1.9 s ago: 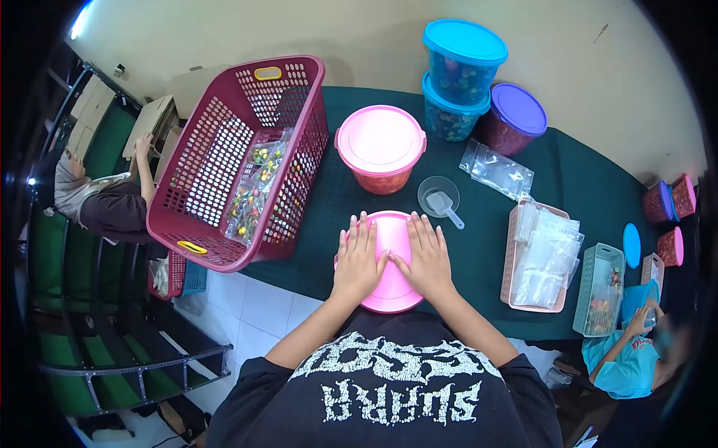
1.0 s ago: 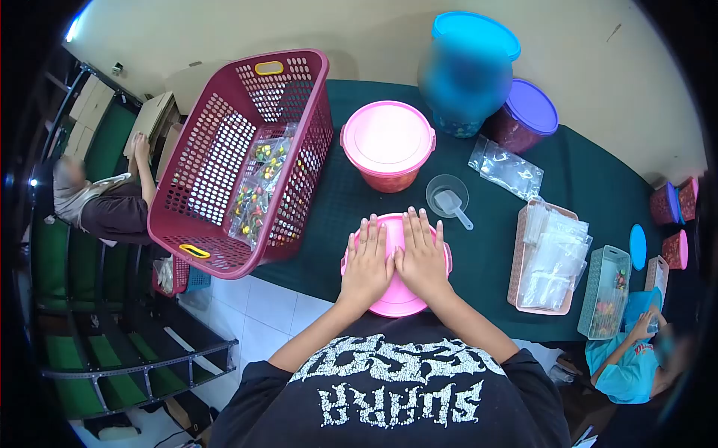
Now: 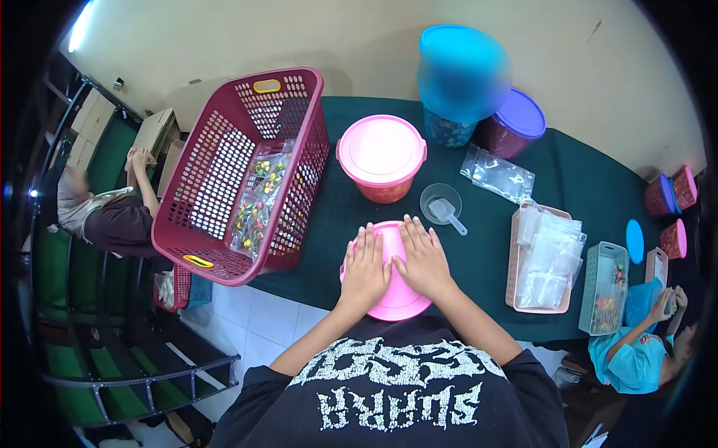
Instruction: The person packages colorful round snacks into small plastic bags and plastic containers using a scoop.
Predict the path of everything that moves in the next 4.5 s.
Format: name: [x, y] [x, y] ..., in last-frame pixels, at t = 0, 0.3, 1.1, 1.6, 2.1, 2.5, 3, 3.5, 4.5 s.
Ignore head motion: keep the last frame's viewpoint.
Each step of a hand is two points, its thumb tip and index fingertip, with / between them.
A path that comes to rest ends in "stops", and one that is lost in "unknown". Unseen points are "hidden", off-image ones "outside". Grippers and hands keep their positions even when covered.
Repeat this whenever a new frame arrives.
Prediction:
left hand: [389, 261]/[378, 235] [390, 262]/[378, 234] [393, 270]/[385, 241] [400, 276]/[383, 245] [398, 274]/[377, 243] [399, 274]/[378, 243] [393, 273]/[380, 244] [395, 266]/[381, 236] [393, 266]/[383, 235]
right hand: [396, 258]/[405, 225] [399, 259]/[414, 227] [397, 278]/[413, 244] [408, 273]/[428, 242] [398, 258]/[416, 222] [399, 259]/[415, 223] [388, 257]/[400, 220] [393, 253]/[402, 220] [397, 261]/[405, 227]

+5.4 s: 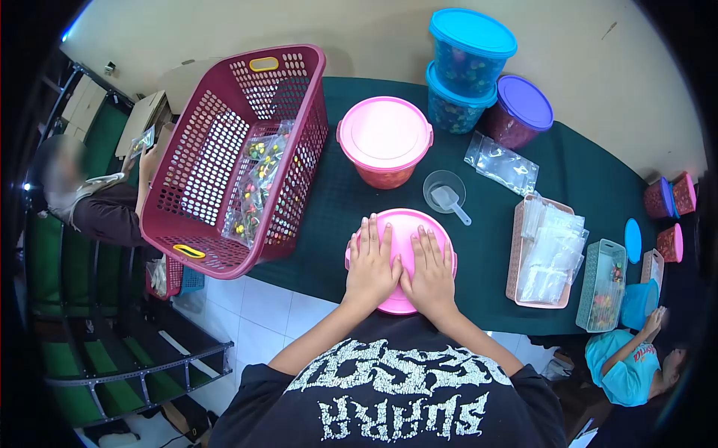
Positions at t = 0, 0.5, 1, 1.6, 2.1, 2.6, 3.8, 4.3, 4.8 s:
pink lidded bucket: [401, 261] [401, 261] [401, 261] [401, 261] [401, 261] [401, 261] [401, 261] [399, 259] [495, 253]
pink bucket of colorful snacks: [385, 149] [385, 149] [385, 149] [385, 149] [385, 149] [385, 149] [385, 149] [384, 150] [368, 186]
round pink lid: [385, 132] [385, 132] [385, 132] [385, 132] [385, 132] [385, 132] [385, 132] [386, 133] [368, 176]
left hand: [397, 258]/[385, 227] [398, 257]/[384, 225] [398, 256]/[386, 225] [396, 255]/[386, 224] [394, 258]/[387, 227] [397, 257]/[385, 226] [390, 277]/[387, 262] [355, 159]/[349, 165] [346, 210]/[343, 205]
right hand: [403, 268]/[416, 237] [406, 255]/[430, 223] [405, 251]/[428, 217] [402, 247]/[419, 213] [395, 243]/[406, 206] [407, 249]/[425, 211] [394, 288]/[405, 254] [435, 283]/[435, 274] [521, 306]/[528, 282]

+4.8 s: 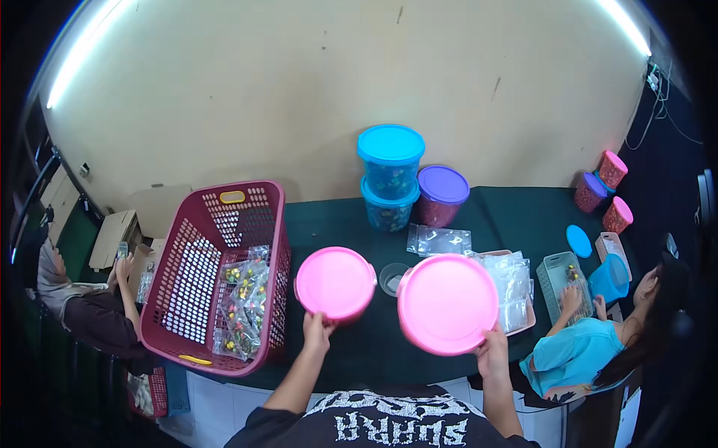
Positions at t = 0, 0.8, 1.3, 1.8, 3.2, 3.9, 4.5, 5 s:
pink lidded bucket: [448, 305] [343, 252] stops
pink bucket of colorful snacks: [335, 290] [343, 330] [355, 335] stops
round pink lid: [334, 282] [342, 327] [354, 332] [358, 332] [366, 332] [364, 335] [363, 327] [352, 233]
left hand: [324, 312]/[320, 309] [316, 353]/[314, 350] [334, 361]/[330, 349] [338, 362]/[335, 357] [330, 355]/[336, 356] [330, 359]/[333, 360] [331, 356]/[335, 358] [323, 359]/[330, 361]
right hand: [482, 330]/[481, 313] [369, 251]/[367, 248] [382, 302]/[387, 293] [395, 336]/[405, 324] [397, 322]/[413, 323] [379, 326]/[410, 326] [383, 315]/[401, 315] [358, 253]/[357, 246]

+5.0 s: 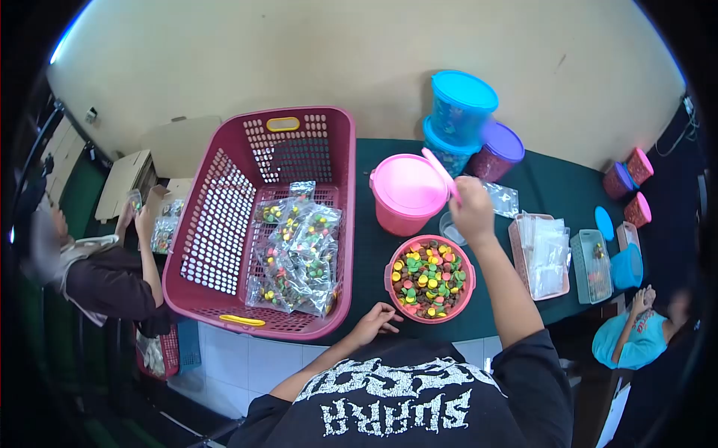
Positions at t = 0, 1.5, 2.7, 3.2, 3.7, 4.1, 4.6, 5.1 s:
round pink lid: [441, 174] [412, 180] stops
small clear plastic bag: hidden hidden hidden hidden [553, 278] [553, 278] [575, 263] [569, 279]
left hand: [390, 310]/[394, 313] [447, 341]/[449, 341] [542, 286]/[539, 274] [540, 280]/[535, 266] [546, 277]/[540, 264] [551, 279]/[545, 268] [570, 262]/[554, 261] [581, 277]/[557, 254]
right hand: [455, 195]/[457, 187] [508, 323]/[512, 318] [560, 312]/[562, 306] [569, 276]/[572, 269] [562, 268]/[562, 259] [562, 267]/[563, 263] [590, 265]/[593, 262] [581, 302]/[581, 297]

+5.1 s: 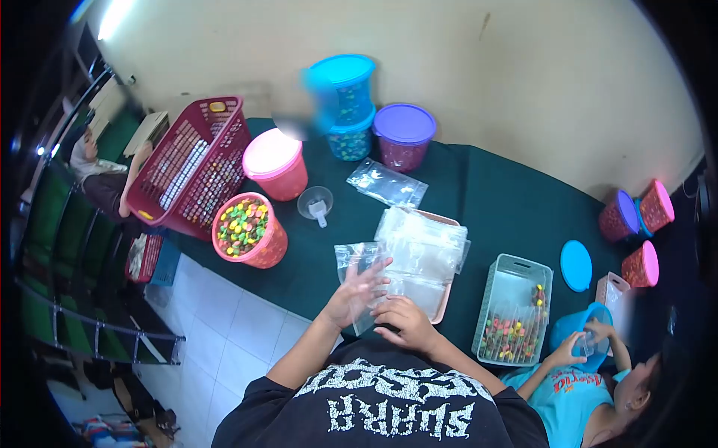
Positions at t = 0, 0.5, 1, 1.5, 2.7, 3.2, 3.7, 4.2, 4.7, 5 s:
small clear plastic bag: [361, 284] [317, 303] [247, 320] [228, 302] [189, 228] [204, 218] [207, 220] [207, 217] [205, 220] [198, 224]
translucent plastic scoop: [319, 212] [319, 212] [319, 212] [319, 212] [319, 209] [254, 219] [247, 229] [229, 223] [200, 215] [184, 212]
left hand: [363, 285]/[363, 247] [322, 327]/[323, 286] [257, 339]/[244, 294] [238, 313]/[227, 292] [195, 230]/[189, 211] [207, 225]/[204, 204] [209, 226]/[211, 205] [209, 229]/[212, 204] [207, 233]/[210, 206] [201, 234]/[205, 212]
right hand: [378, 330]/[379, 321] [338, 296]/[335, 300] [243, 320]/[249, 321] [231, 300]/[241, 302] [331, 218]/[328, 227] [274, 227]/[272, 239] [266, 238]/[261, 250] [250, 230]/[244, 242] [209, 224]/[213, 230] [185, 229]/[191, 221]

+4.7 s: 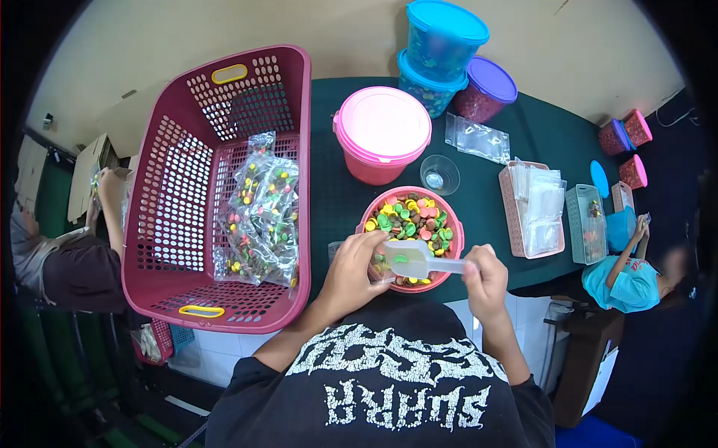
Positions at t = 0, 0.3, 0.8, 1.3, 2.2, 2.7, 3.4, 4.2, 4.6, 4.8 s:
small clear plastic bag: [368, 260] [373, 273] [378, 275] [366, 259] [375, 266] [378, 274] [367, 264] [370, 263] [368, 266] [367, 268]
translucent plastic scoop: [417, 260] [401, 273] [414, 272] [448, 254] [435, 260] [415, 275] [456, 263] [444, 258] [441, 259] [428, 265]
left hand: [387, 277]/[386, 235] [394, 286]/[395, 249] [394, 283]/[392, 249] [377, 269]/[371, 238] [394, 280]/[390, 243] [395, 286]/[394, 247] [383, 274]/[378, 245] [387, 275]/[382, 239] unknown
right hand: [460, 265]/[463, 269] [430, 298]/[439, 279] [452, 284]/[458, 281] [485, 247]/[478, 260] [489, 245]/[478, 258] [449, 283]/[453, 280] [490, 267]/[494, 273] [485, 257]/[476, 264] [494, 248]/[482, 260] [478, 250]/[469, 265]

